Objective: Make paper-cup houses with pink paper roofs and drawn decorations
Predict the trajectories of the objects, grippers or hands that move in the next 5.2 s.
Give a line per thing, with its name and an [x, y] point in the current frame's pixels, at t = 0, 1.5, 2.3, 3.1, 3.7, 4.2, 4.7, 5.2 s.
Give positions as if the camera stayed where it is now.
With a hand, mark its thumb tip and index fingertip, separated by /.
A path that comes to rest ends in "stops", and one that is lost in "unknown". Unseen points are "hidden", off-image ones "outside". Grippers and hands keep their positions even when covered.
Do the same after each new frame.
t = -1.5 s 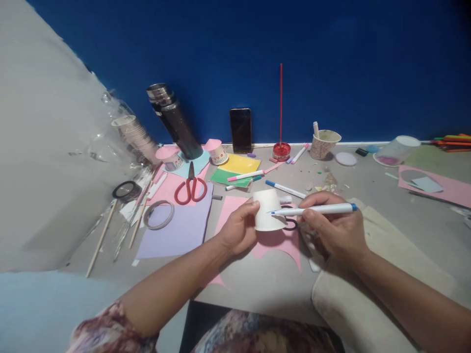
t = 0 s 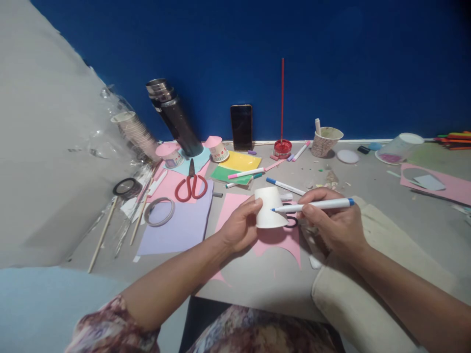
right hand: [298, 205]/[299, 208] [301, 205]/[301, 208] [298, 206]/[299, 211] [297, 208]/[298, 215] [298, 210]/[297, 216] [299, 206]/[298, 209] [307, 199]/[306, 200] [303, 201]/[303, 204]

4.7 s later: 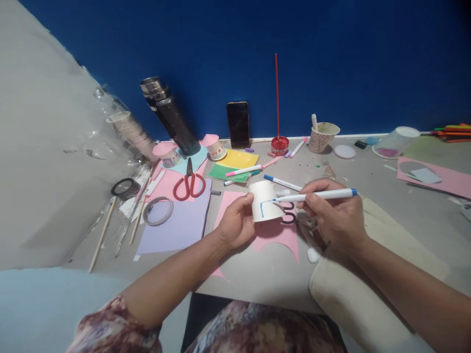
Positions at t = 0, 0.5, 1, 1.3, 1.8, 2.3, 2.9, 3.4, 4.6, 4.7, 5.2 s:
right hand: [302, 194]/[302, 196] [298, 196]/[298, 199] [299, 197]/[299, 203] [301, 196]/[299, 199] [297, 200]/[298, 207] [300, 198]/[300, 205] [299, 197]/[299, 201] stops

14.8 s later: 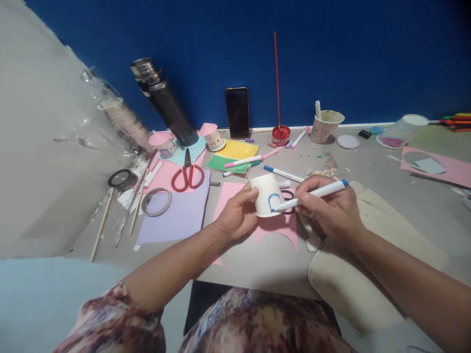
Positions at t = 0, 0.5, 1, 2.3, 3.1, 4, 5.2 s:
white paper cup: [267, 196] [268, 197] [268, 197] [267, 196] [265, 195] [264, 195] [257, 189]
white marker with blue tip: [311, 196] [311, 197] [311, 198] [315, 190] [319, 190] [319, 192] [312, 175]
left hand: [262, 188]/[268, 182] [262, 188]/[267, 182] [263, 188]/[267, 182] [259, 188]/[274, 180] [255, 187]/[272, 180] [255, 186]/[271, 180] [255, 192]/[258, 171]
right hand: [295, 192]/[297, 202] [293, 194]/[298, 204] [292, 196]/[297, 205] [299, 186]/[300, 192] [303, 186]/[304, 194] [304, 187]/[303, 195] [310, 168]/[310, 175]

